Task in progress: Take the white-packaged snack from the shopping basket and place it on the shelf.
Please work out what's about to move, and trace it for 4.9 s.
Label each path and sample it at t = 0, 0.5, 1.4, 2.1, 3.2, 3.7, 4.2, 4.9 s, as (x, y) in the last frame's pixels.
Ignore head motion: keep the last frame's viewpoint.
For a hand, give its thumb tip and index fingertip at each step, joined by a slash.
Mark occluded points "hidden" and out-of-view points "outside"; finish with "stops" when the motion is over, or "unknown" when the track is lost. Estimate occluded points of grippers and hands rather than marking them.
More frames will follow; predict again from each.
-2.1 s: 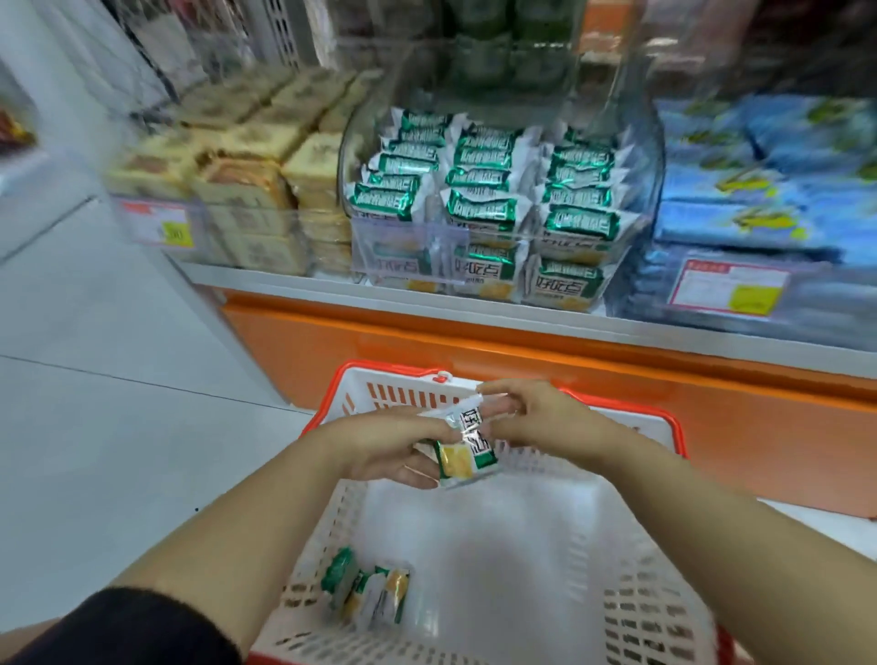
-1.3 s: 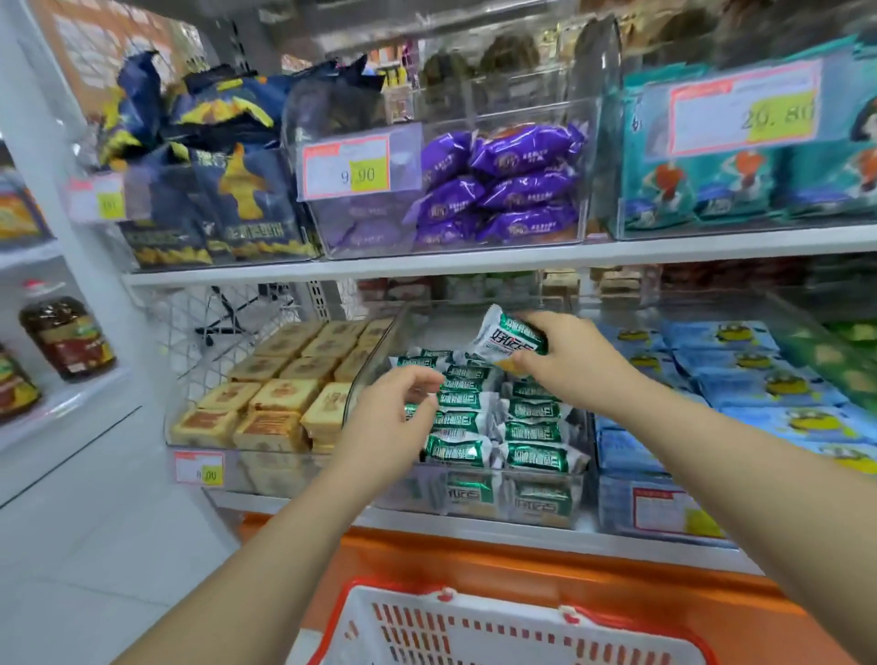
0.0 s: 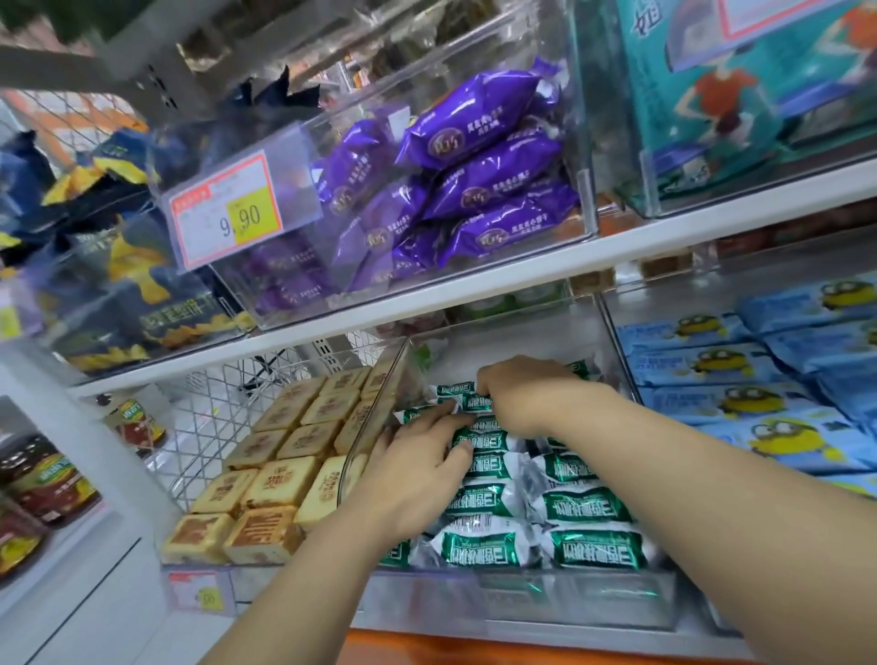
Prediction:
white and green snack packet: (460, 391) hidden hidden (491, 372) stops
white and green snack packet: hidden hidden hidden outside (591, 423) (561, 349) (566, 393) (570, 380)
left hand: (469, 438)/(480, 409) (427, 574)/(447, 516) outside outside (548, 456)/(531, 409) (554, 409)/(562, 391) (535, 408)/(546, 401) (541, 419)/(551, 390)
right hand: (515, 408)/(487, 395) (455, 450)/(436, 445) outside outside (602, 420)/(623, 381) (573, 347)/(561, 322) (596, 372)/(586, 385) (609, 379)/(565, 379)

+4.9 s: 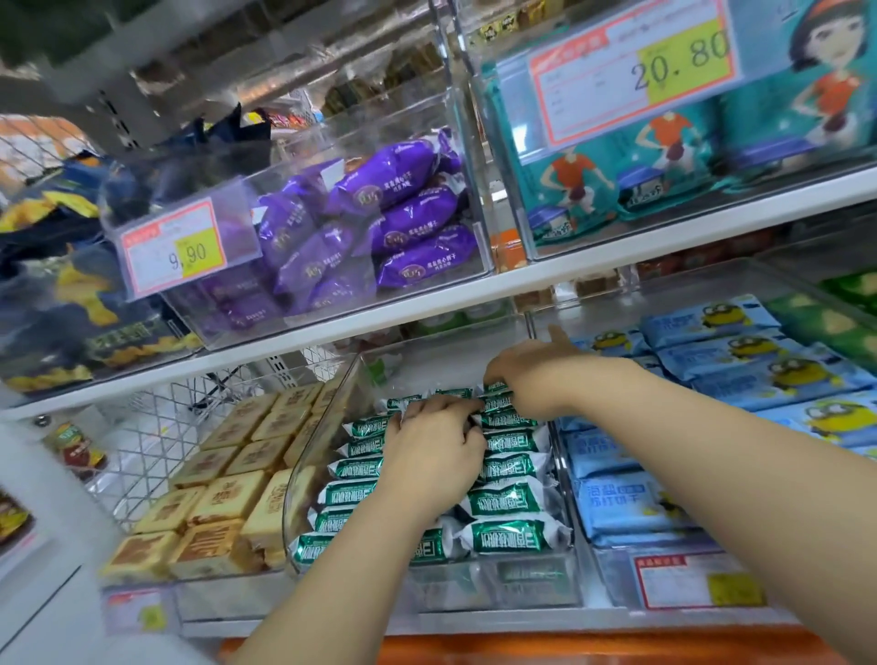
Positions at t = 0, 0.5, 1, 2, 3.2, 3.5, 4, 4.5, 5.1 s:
white and green snack packet: outside outside outside outside (471, 354) (499, 380) (505, 380) (521, 360) (521, 360)
left hand: (471, 427)/(483, 400) (367, 554)/(393, 516) outside outside (462, 364)/(453, 341) (490, 377)/(492, 390) (489, 372)/(499, 360) (391, 568)/(416, 538) outside
right hand: (531, 389)/(497, 390) (448, 482)/(432, 481) outside outside (528, 421)/(518, 398) (537, 420)/(524, 400) (541, 419)/(526, 396) (469, 564)/(455, 556) outside

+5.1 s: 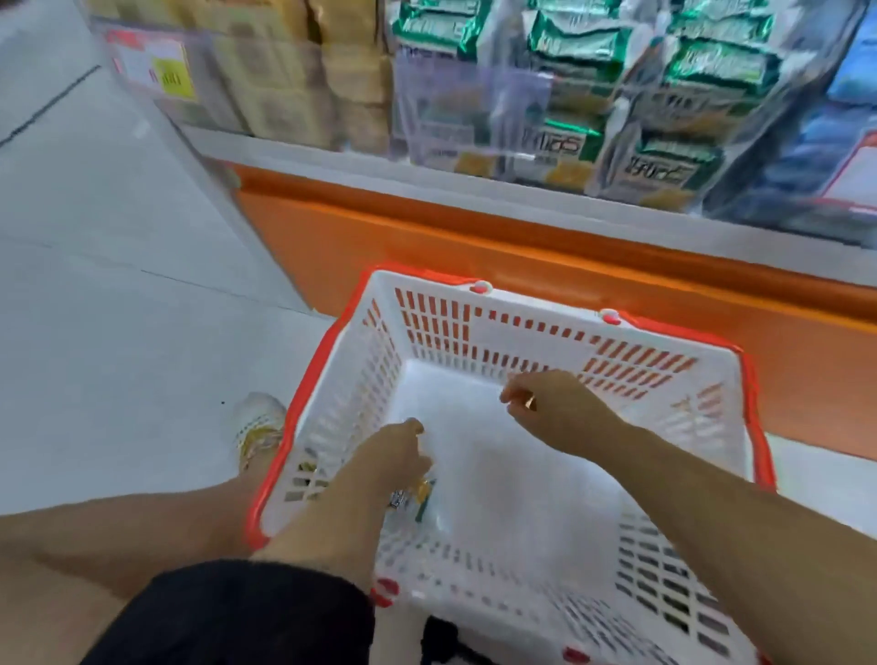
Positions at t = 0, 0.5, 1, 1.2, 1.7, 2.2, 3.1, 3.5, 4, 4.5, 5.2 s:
white and green snack packet: (412, 498) (439, 494) (512, 385) (545, 328) outside outside outside outside stops
left hand: (426, 462)/(418, 431) (436, 507)/(426, 472) (493, 409)/(535, 312) (500, 341)/(576, 203) (453, 104)/outside (427, 117)/(430, 23) (422, 118)/(420, 11) (421, 100)/outside (556, 30)/outside (543, 40)/outside (578, 9)/outside
right hand: (513, 404)/(502, 400) (507, 426)/(500, 423) (511, 365)/(502, 353) (513, 320)/(498, 295) outside outside outside/(515, 8) outside (572, 81)/(585, 26) (560, 75)/(575, 7) (605, 9)/outside

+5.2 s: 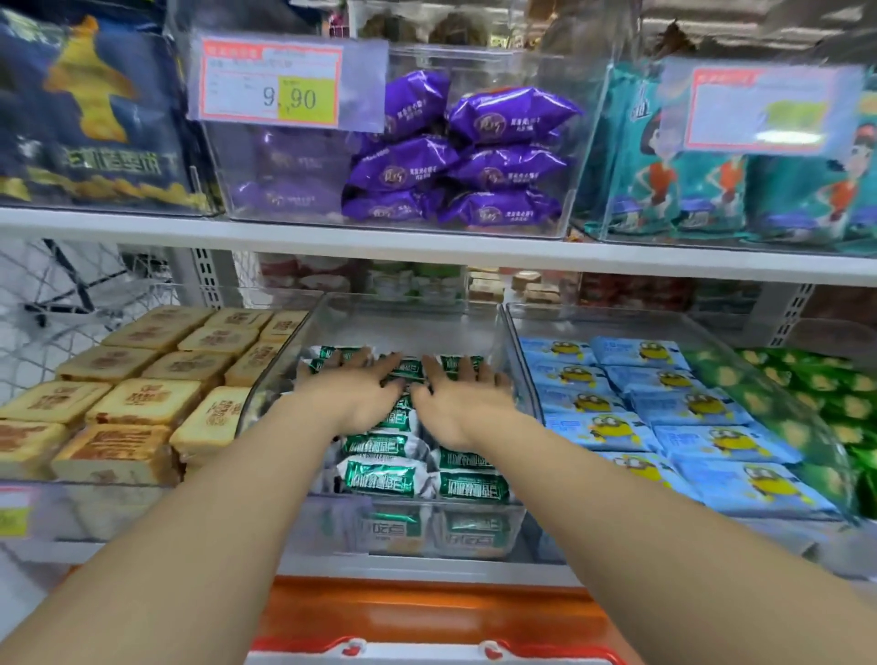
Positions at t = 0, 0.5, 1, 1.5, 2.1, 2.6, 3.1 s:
left hand: (400, 380)/(400, 354) (598, 407)/(593, 366) (649, 464)/(628, 419) (610, 394)/(594, 358) (597, 396)/(578, 366) (610, 389)/(586, 360) (623, 483)/(607, 427)
right hand: (417, 385)/(428, 358) (641, 432)/(627, 396) (718, 486)/(658, 427) (610, 385)/(602, 354) (593, 361)/(584, 333) (608, 361)/(607, 332) (664, 485)/(648, 437)

